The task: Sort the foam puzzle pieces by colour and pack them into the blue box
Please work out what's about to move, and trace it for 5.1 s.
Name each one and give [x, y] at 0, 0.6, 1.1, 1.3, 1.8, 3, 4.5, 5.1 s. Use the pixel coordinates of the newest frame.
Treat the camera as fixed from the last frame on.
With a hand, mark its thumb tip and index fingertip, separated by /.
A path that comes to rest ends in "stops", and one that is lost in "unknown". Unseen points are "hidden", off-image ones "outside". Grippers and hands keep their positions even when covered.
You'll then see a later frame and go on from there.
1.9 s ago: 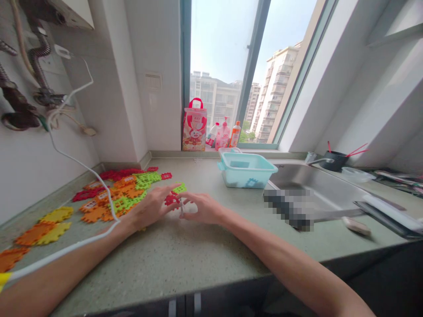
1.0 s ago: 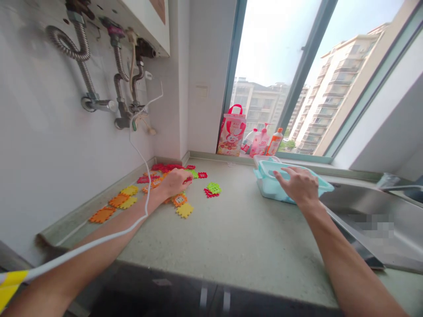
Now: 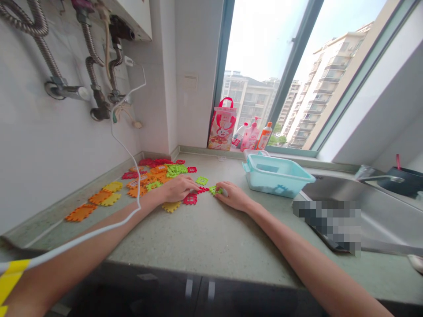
red triangle piece: [202, 189] [182, 180] [196, 196] stops
green puzzle piece: [214, 190] [214, 190] [200, 177] [200, 177] [223, 192] [221, 194] [217, 197] [215, 198]
green puzzle piece: hidden hidden hidden [181, 169] [203, 182] [213, 193] [210, 197] hidden
left hand: [190, 189]/[202, 192] [175, 178]/[178, 179] [174, 170]/[177, 166] [181, 176]/[184, 171] [196, 195]/[204, 187] [200, 213]/[210, 199] [202, 214]/[206, 203] [181, 177]/[179, 174]
right hand: [216, 195]/[216, 193] [218, 194]/[215, 189] [203, 178]/[203, 176] [201, 181]/[202, 178] [225, 194]/[224, 191] [226, 199]/[222, 193] [224, 201]/[222, 198] [220, 204]/[217, 200]

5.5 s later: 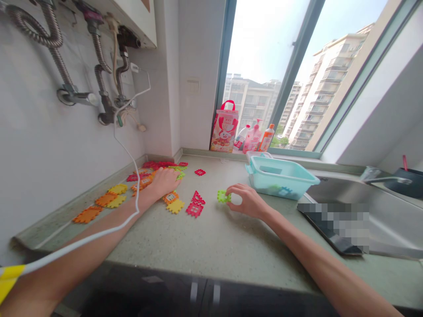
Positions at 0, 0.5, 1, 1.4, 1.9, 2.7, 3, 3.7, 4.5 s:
green puzzle piece: [223, 196] [230, 191] [231, 188] [226, 189] [218, 197] [215, 197] [215, 198] [215, 198] [227, 193]
bunch of green puzzle pieces: [180, 174] [178, 175] [187, 176] [210, 199] [217, 209] [216, 210] [215, 211] [217, 211] [222, 206]
left hand: [180, 181]/[178, 179] [176, 176]/[176, 172] [192, 173]/[184, 177] [215, 195]/[211, 193] [208, 207]/[211, 198] [206, 210]/[212, 192] [205, 207]/[212, 195] [204, 205]/[213, 197] [204, 208]/[213, 202]
right hand: [229, 203]/[226, 198] [235, 198]/[233, 194] [235, 194]/[235, 189] [231, 195]/[230, 191] [226, 205]/[223, 199] [221, 219]/[218, 212] [221, 220]/[218, 214] [223, 219]/[220, 212] [230, 201]/[230, 196]

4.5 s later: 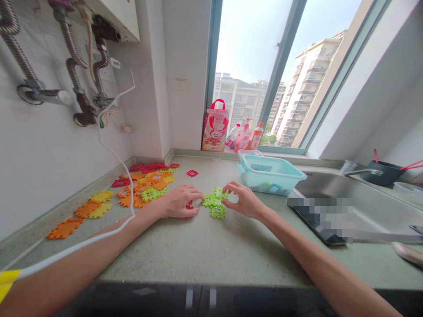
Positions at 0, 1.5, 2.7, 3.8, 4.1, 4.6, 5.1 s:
orange square frame piece: [162, 204] [162, 204] [162, 204] [177, 202] [187, 212] stops
green puzzle piece: [220, 194] [217, 199] [213, 202] [270, 172] hidden hidden hidden
bunch of green puzzle pieces: [215, 208] [207, 207] hidden hidden hidden hidden hidden
green puzzle piece: hidden hidden [158, 193] [183, 191] [188, 191] stops
left hand: [197, 211]/[206, 204] [198, 216]/[199, 215] [164, 185]/[155, 188] [183, 194]/[185, 192] [171, 189]/[178, 186] [173, 196]/[182, 190] [173, 199]/[181, 188]
right hand: [223, 202]/[223, 196] [221, 205]/[220, 199] [218, 209]/[216, 202] [273, 167]/[279, 164] [234, 187]/[230, 177] [219, 207]/[212, 194] [218, 206]/[211, 195]

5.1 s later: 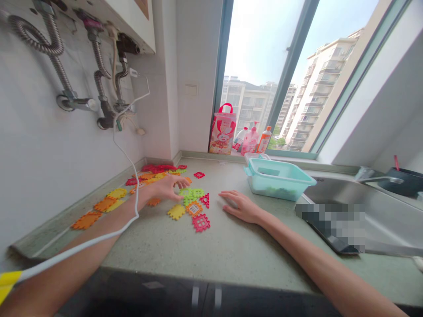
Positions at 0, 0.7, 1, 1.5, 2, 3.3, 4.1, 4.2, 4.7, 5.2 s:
green puzzle piece: [198, 193] [198, 193] [195, 190] [219, 187] [227, 202] stops
green puzzle piece: [188, 197] [189, 197] [184, 192] [204, 194] [219, 211] [227, 205] hidden hidden hidden hidden
green puzzle piece: hidden hidden hidden hidden hidden hidden [214, 205] [216, 205] [231, 191] [228, 201]
left hand: [181, 199]/[188, 188] [185, 204]/[192, 192] [180, 196]/[190, 185] [201, 204]/[208, 191] [212, 213]/[216, 206] [162, 188]/[159, 184] [214, 202]/[208, 203] [216, 206]/[210, 205] [191, 181]/[189, 179] [182, 178]/[179, 174]
right hand: [224, 208]/[217, 197] [219, 203]/[215, 193] [200, 191]/[199, 184] [219, 191]/[218, 188] [227, 206]/[223, 197] [231, 210]/[227, 204] [221, 213]/[217, 203] [220, 215]/[216, 206] [234, 200]/[231, 192] [233, 209]/[232, 203]

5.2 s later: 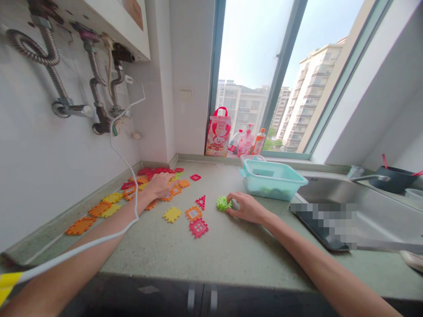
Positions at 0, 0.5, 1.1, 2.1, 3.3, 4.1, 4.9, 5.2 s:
orange square frame piece: [166, 197] [166, 197] [166, 197] hidden hidden hidden [180, 220] [181, 219]
green puzzle piece: [223, 204] [235, 189] [274, 176] hidden hidden hidden hidden hidden
green puzzle piece: hidden [170, 180] [170, 178] [218, 206] [262, 172] hidden hidden hidden
green puzzle piece: hidden hidden hidden hidden hidden hidden [216, 198] [228, 198]
left hand: [178, 181]/[175, 177] [173, 183]/[170, 177] [168, 181]/[166, 179] [199, 222]/[215, 209] [180, 187]/[179, 176] [188, 191]/[191, 178] [205, 215]/[218, 208] [203, 222]/[214, 208]
right hand: [228, 210]/[228, 204] [240, 196]/[238, 191] [274, 175]/[278, 177] [221, 211]/[218, 206] [261, 176]/[263, 170] [246, 188]/[240, 183] [226, 205]/[215, 194] [228, 203]/[226, 200]

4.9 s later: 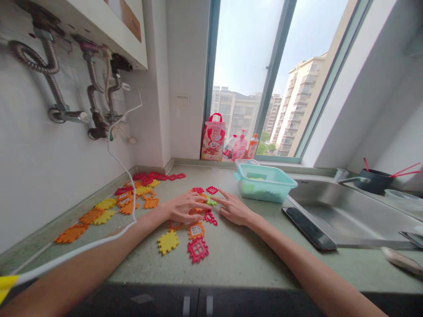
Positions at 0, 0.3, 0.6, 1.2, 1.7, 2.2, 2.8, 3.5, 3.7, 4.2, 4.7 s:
red square window piece: [198, 250] [198, 250] [198, 250] [198, 250] [198, 250] [198, 250] [186, 239] [214, 189] stops
red triangle piece: [210, 218] [210, 218] [199, 207] [189, 195] [189, 195] [189, 195] [189, 195] [189, 195] [189, 195] [189, 195] hidden
orange square frame piece: [196, 231] [196, 231] [190, 219] [185, 206] stops
orange square frame piece: [176, 224] [176, 223] [169, 217] [168, 211] stops
green puzzle piece: [211, 202] [223, 201] [230, 190] hidden hidden hidden hidden hidden hidden hidden hidden
red puzzle piece: hidden hidden hidden hidden hidden hidden hidden hidden [154, 183] [159, 183] [190, 190]
left hand: [200, 219]/[213, 212] [198, 226]/[209, 212] [193, 215]/[198, 203] [182, 189]/[181, 186] [156, 187]/[156, 181] [165, 188]/[163, 182] [184, 194]/[184, 196] [198, 206]/[196, 199] [184, 190]/[183, 188] [164, 185]/[157, 186] [191, 197]/[190, 190]
right hand: [221, 209]/[210, 198] [223, 206]/[221, 203] [231, 195]/[229, 190] [261, 176]/[263, 174] [255, 180]/[251, 175] [225, 208]/[217, 199] [205, 268]/[190, 249] [215, 195]/[214, 189] [211, 191]/[212, 189] [212, 194]/[214, 192] [214, 194]/[213, 188]

